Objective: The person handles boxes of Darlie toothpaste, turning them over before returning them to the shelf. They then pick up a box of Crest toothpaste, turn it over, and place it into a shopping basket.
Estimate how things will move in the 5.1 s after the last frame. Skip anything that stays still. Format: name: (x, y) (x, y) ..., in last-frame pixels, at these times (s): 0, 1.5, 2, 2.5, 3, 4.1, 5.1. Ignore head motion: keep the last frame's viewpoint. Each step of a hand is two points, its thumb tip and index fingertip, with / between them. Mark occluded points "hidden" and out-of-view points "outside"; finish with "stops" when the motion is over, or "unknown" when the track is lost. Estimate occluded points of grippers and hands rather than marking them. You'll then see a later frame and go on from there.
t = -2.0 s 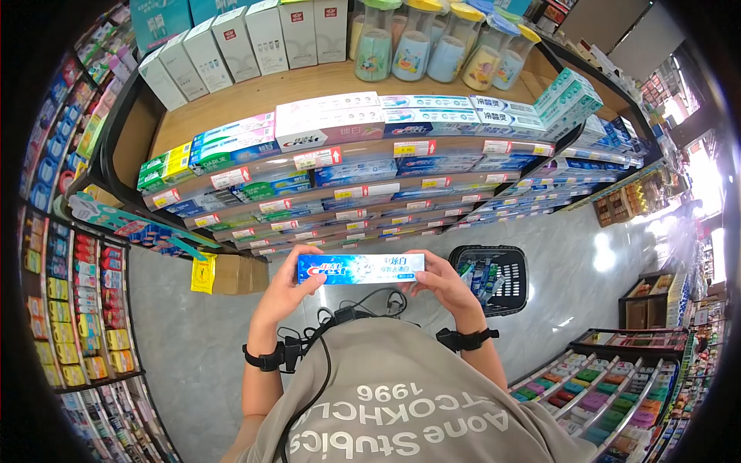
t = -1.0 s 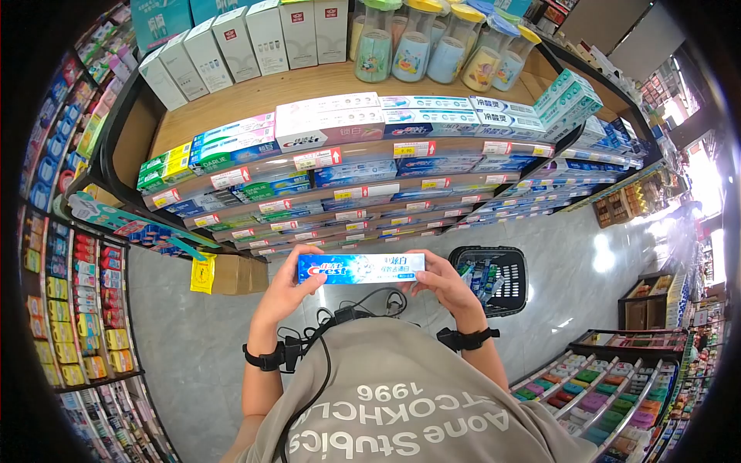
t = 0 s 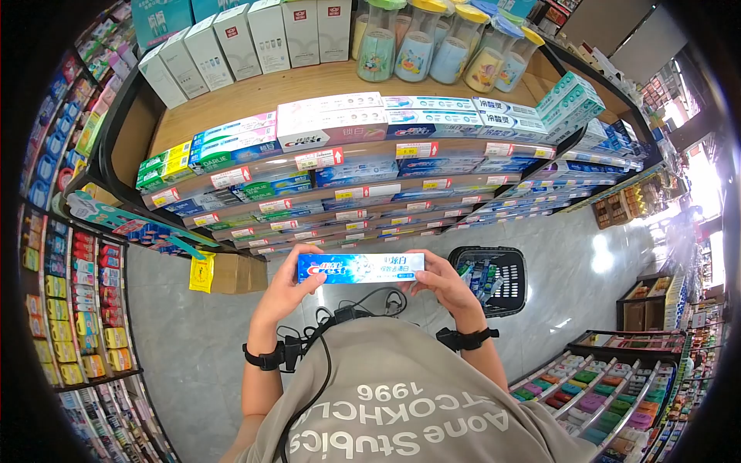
blue and white Crest toothpaste box: (361, 269) (351, 208) (358, 179) (359, 172) stops
left hand: (327, 276)/(321, 255) (319, 224)/(302, 207) (331, 199)/(305, 180) (335, 198)/(309, 176) (340, 198)/(308, 173) (375, 204)/(381, 184) (382, 179)/(356, 161)
right hand: (416, 273)/(405, 258) (392, 217)/(398, 192) (395, 196)/(407, 174) (392, 188)/(405, 166) (387, 185)/(402, 165) (439, 280)/(433, 277) (471, 295)/(466, 294)

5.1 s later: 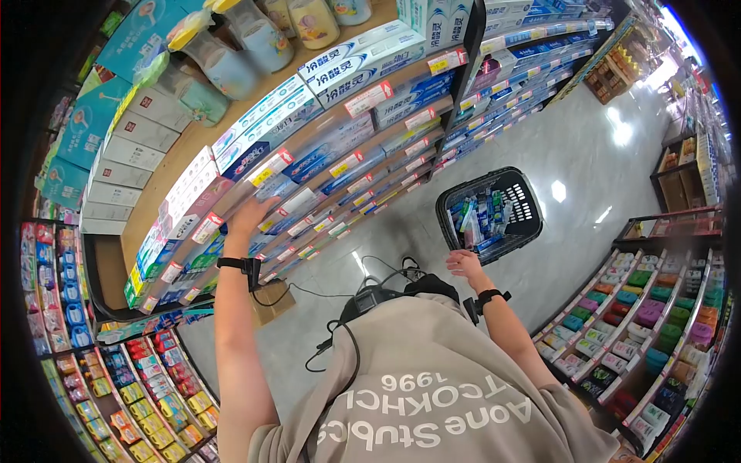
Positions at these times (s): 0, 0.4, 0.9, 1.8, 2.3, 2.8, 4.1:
blue and white Crest toothpaste box: (257, 205) (260, 205) hidden hidden hidden (269, 190) hidden
left hand: (279, 199)/(254, 194) (277, 198)/(255, 197) (277, 200)/(251, 192) (273, 203)/(256, 193) (267, 217)/(271, 209) (270, 201)/(253, 195) unknown
right hand: (453, 254)/(449, 253) (454, 267)/(451, 267) (475, 259)/(473, 259) (416, 206)/(412, 207) (388, 186)/(383, 173) (329, 164)/(309, 146) (312, 169)/(298, 149)

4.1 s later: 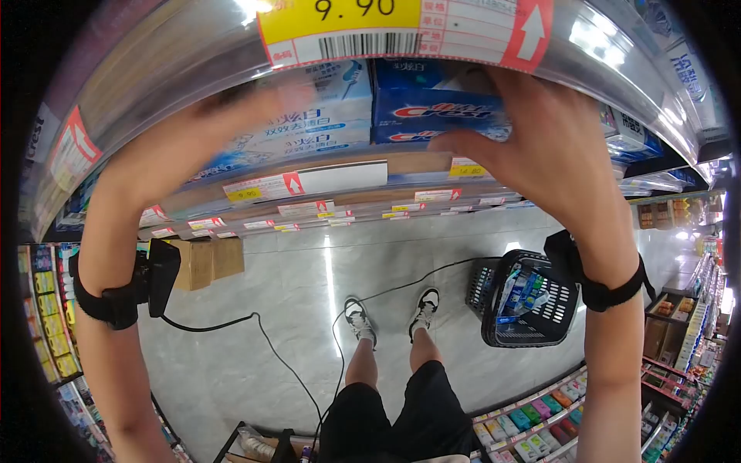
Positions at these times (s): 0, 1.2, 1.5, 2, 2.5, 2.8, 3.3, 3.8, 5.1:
right hand: (457, 137)/(465, 66) (462, 118)/(471, 66) (459, 121)/(471, 65) (462, 120)/(474, 63) (461, 119)/(472, 58) (460, 118)/(468, 60) (457, 116)/(465, 59) (456, 115)/(473, 63) (470, 117)/(483, 68)

